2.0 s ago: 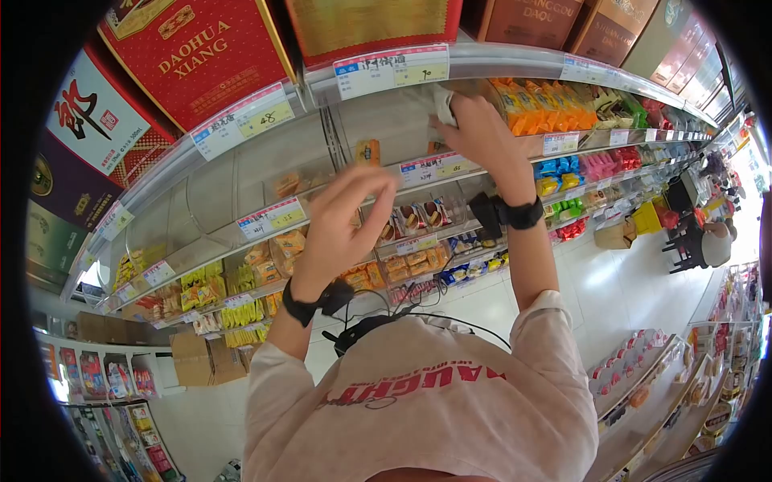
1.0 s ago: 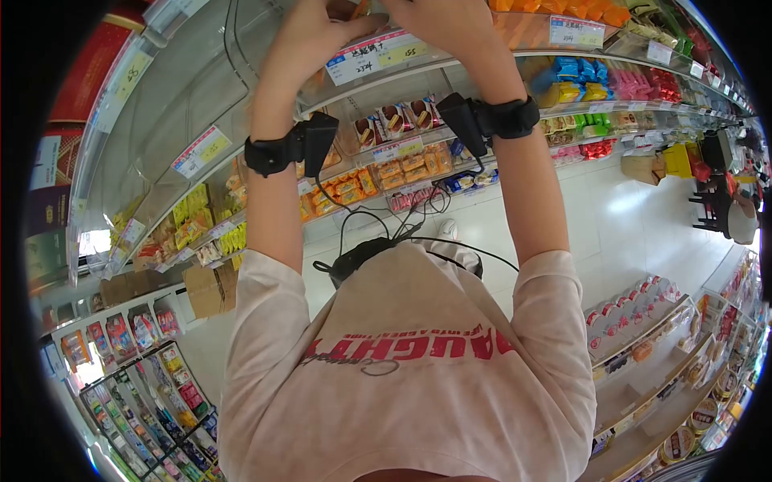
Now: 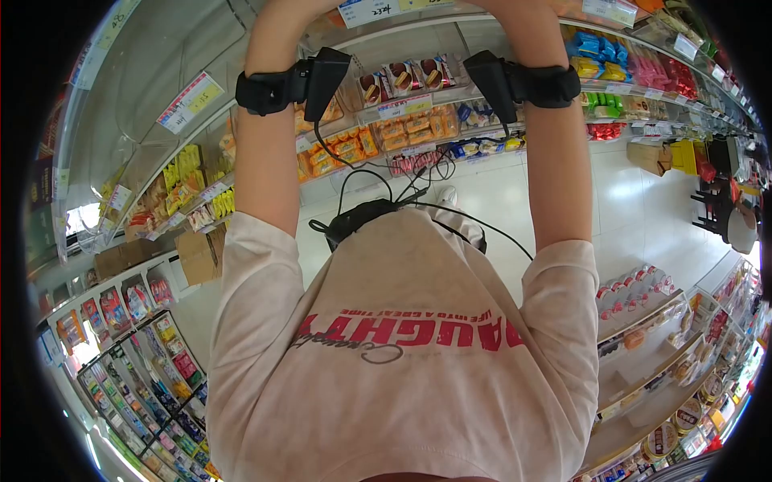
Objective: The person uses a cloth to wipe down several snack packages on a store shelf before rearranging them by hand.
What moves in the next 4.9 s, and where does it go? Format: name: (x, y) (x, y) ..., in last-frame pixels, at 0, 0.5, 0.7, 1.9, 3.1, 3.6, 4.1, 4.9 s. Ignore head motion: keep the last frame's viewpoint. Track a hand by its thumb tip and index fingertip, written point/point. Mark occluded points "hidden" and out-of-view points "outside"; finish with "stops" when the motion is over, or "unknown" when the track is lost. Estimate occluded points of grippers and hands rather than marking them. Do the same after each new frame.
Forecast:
grey cleaning cloth: hidden hidden outside (330, 44) (377, 5) (373, 108) (422, 71) (302, 112)
orange snack packet: hidden hidden outside (257, 112) (316, 74) (344, 57) (353, 84) (295, 161)
left hand: outside outside outside (288, 126)/(255, 67) (345, 121)/(283, 46) (357, 114)/(329, 53) (352, 121)/(325, 60) (285, 146)/(282, 120)
right hand: outside outside outside (299, 61)/(299, 37) (322, 22)/outside (347, 138)/(370, 26) (393, 58)/(368, 54) (276, 123)/(277, 100)

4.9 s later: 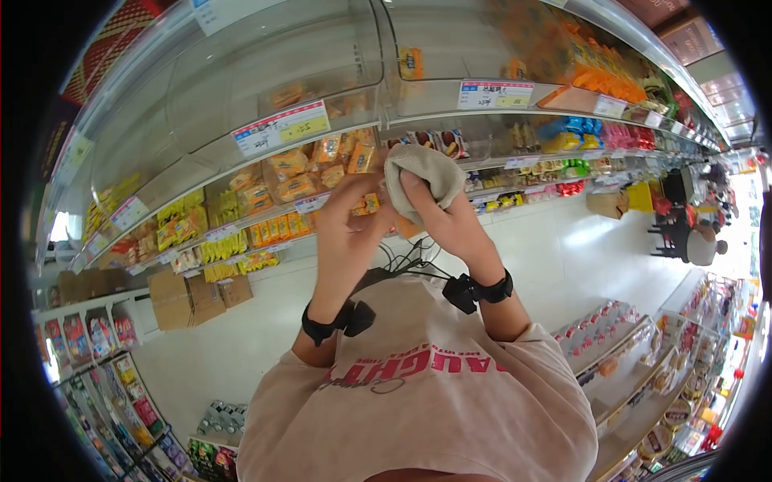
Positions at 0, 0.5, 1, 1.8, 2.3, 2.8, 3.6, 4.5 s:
grey cleaning cloth: (425, 176) (417, 210) (497, 198) (490, 183) (423, 195) (350, 201) (263, 204) (556, 64)
orange snack packet: (401, 217) (363, 188) (399, 182) (395, 180) (386, 212) (324, 231) (260, 235) hidden
left hand: (394, 202)/(388, 176) (344, 185)/(342, 161) (357, 178)/(363, 155) (408, 192)/(381, 154) (398, 227)/(388, 186) (332, 242)/(316, 211) (265, 232)/(249, 211) (440, 137)/(446, 125)
right hand: (401, 180)/(392, 157) (385, 221)/(388, 193) (460, 207)/(457, 183) (500, 161)/(469, 143) (407, 178)/(387, 173) (332, 211)/(331, 191) (256, 224)/(259, 208) (536, 73)/(541, 41)

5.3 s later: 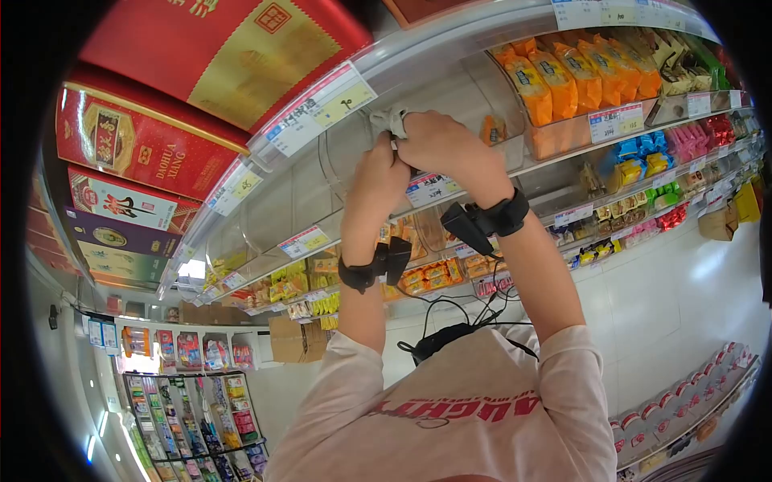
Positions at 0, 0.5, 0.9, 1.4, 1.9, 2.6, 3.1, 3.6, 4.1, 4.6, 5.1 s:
grey cleaning cloth: (388, 123) (400, 111) (412, 117) (400, 124) (357, 234) (363, 252) (384, 238) (413, 243) (377, 259) (407, 269) (465, 279)
orange snack packet: hidden hidden (391, 158) (341, 232) (356, 253) (353, 263) (352, 267) (364, 274) (360, 269) (364, 254) (405, 257)
left hand: (399, 152)/(394, 144) (417, 154)/(409, 138) (418, 171)/(390, 119) (315, 239)/(309, 200) (337, 265)/(319, 240) (342, 266)/(332, 247) (358, 287)/(322, 253) (363, 297)/(334, 265) (350, 285)/(335, 249) (353, 272)/(342, 243) (382, 267)/(368, 229)
right hand: (409, 146)/(411, 143) (409, 134)/(418, 131) (414, 100)/(428, 98) (387, 106)/(380, 76) (341, 245)/(331, 199) (363, 254)/(356, 238) (384, 228)/(379, 203) (401, 242)/(402, 208) (364, 259)/(361, 229) (384, 282)/(389, 259) (440, 280)/(443, 265)

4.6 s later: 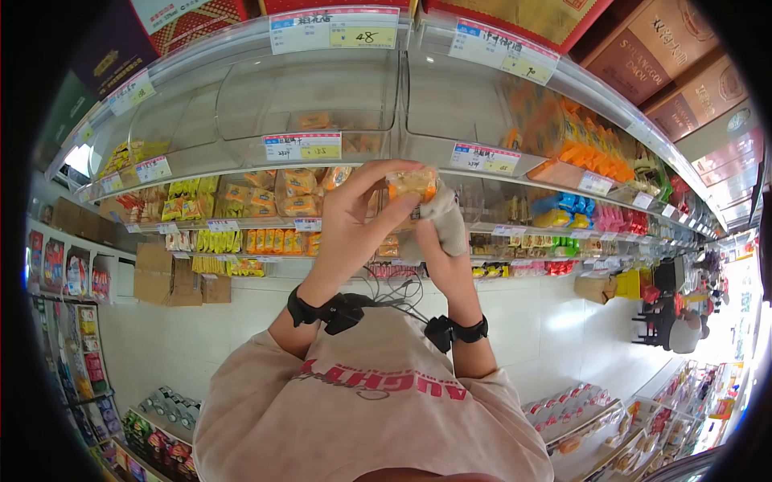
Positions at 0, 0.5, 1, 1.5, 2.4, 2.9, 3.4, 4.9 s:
grey cleaning cloth: (444, 219) (497, 244) (539, 250) (501, 235) (275, 212) (230, 198) (276, 218) (502, 100)
orange snack packet: (411, 188) (453, 209) (504, 217) (461, 217) (258, 215) (225, 203) hidden hidden
left hand: (413, 200)/(416, 165) (447, 207)/(444, 166) (494, 247)/(498, 206) (454, 245)/(444, 202) (261, 228)/(256, 213) (229, 209)/(222, 204) (249, 218)/(256, 194) (490, 137)/(478, 131)
right hand: (414, 224)/(418, 203) (476, 238)/(477, 227) (547, 252)/(544, 229) (478, 220)/(485, 185) (264, 220)/(274, 209) (232, 210)/(228, 184) (280, 237)/(270, 196) (507, 123)/(517, 121)

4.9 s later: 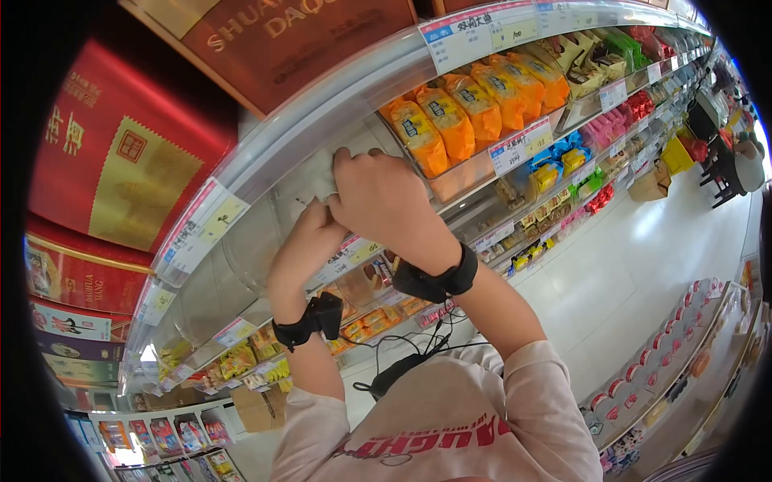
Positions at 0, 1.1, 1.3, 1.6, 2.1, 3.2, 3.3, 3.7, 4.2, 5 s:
grey cleaning cloth: (317, 177) (371, 309) (342, 320) (319, 321) (308, 344) (409, 347) (419, 354) (441, 343) (342, 365) (317, 380)
orange snack packet: hidden (348, 309) (314, 330) (288, 347) (290, 343) (369, 349) (375, 348) (397, 348) (321, 343) (309, 366)
left hand: (349, 213)/(346, 208) (350, 333)/(318, 286) (336, 356)/(310, 314) (292, 371)/(271, 335) (290, 364)/(265, 335) (373, 361)/(362, 337) (383, 365)/(375, 337) (387, 371)/(367, 327) (333, 375)/(302, 343) (286, 385)/(275, 362)
right hand: (342, 193)/(355, 176) (363, 316)/(347, 273) (325, 326)/(323, 307) (305, 318)/(300, 305) (301, 341)/(297, 331) (390, 350)/(392, 327) (400, 352)/(400, 334) (418, 340)/(417, 324) (322, 362)/(310, 326) (297, 383)/(298, 355)

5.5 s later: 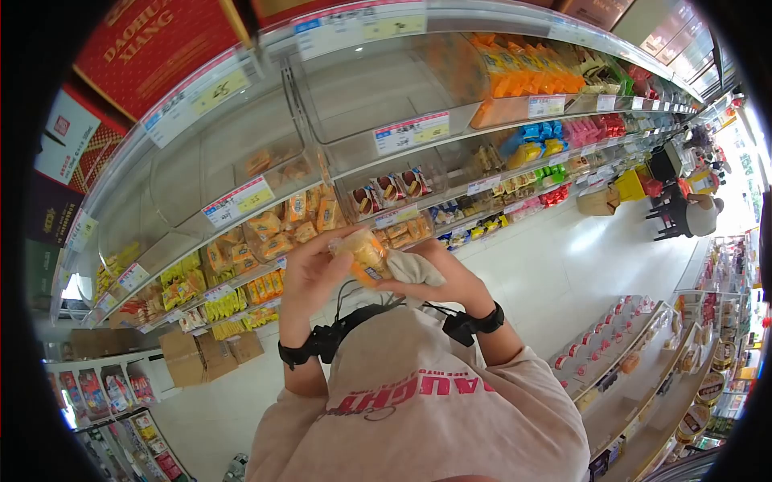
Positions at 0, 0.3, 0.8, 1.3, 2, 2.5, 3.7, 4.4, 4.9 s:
grey cleaning cloth: (414, 268) (466, 231) (505, 222) (475, 224) (418, 224) (441, 207) (488, 196) (456, 242) (479, 159)
orange snack packet: (364, 255) (423, 225) (461, 223) (455, 228) (397, 243) (405, 235) (462, 203) (413, 248) (384, 276)
left hand: (348, 257)/(355, 227) (392, 219)/(393, 199) (441, 224)/(438, 212) (458, 228)/(443, 205) (401, 251)/(380, 206) (396, 244)/(385, 202) (450, 207)/(446, 203) (394, 249)/(399, 241) (360, 277)/(363, 261)
right hand: (381, 284)/(395, 274) (443, 244)/(446, 243) (493, 216)/(485, 220) (456, 230)/(446, 217) (400, 220)/(399, 224) (423, 203)/(416, 199) (473, 211)/(466, 188) (434, 252)/(428, 242) (478, 149)/(488, 144)

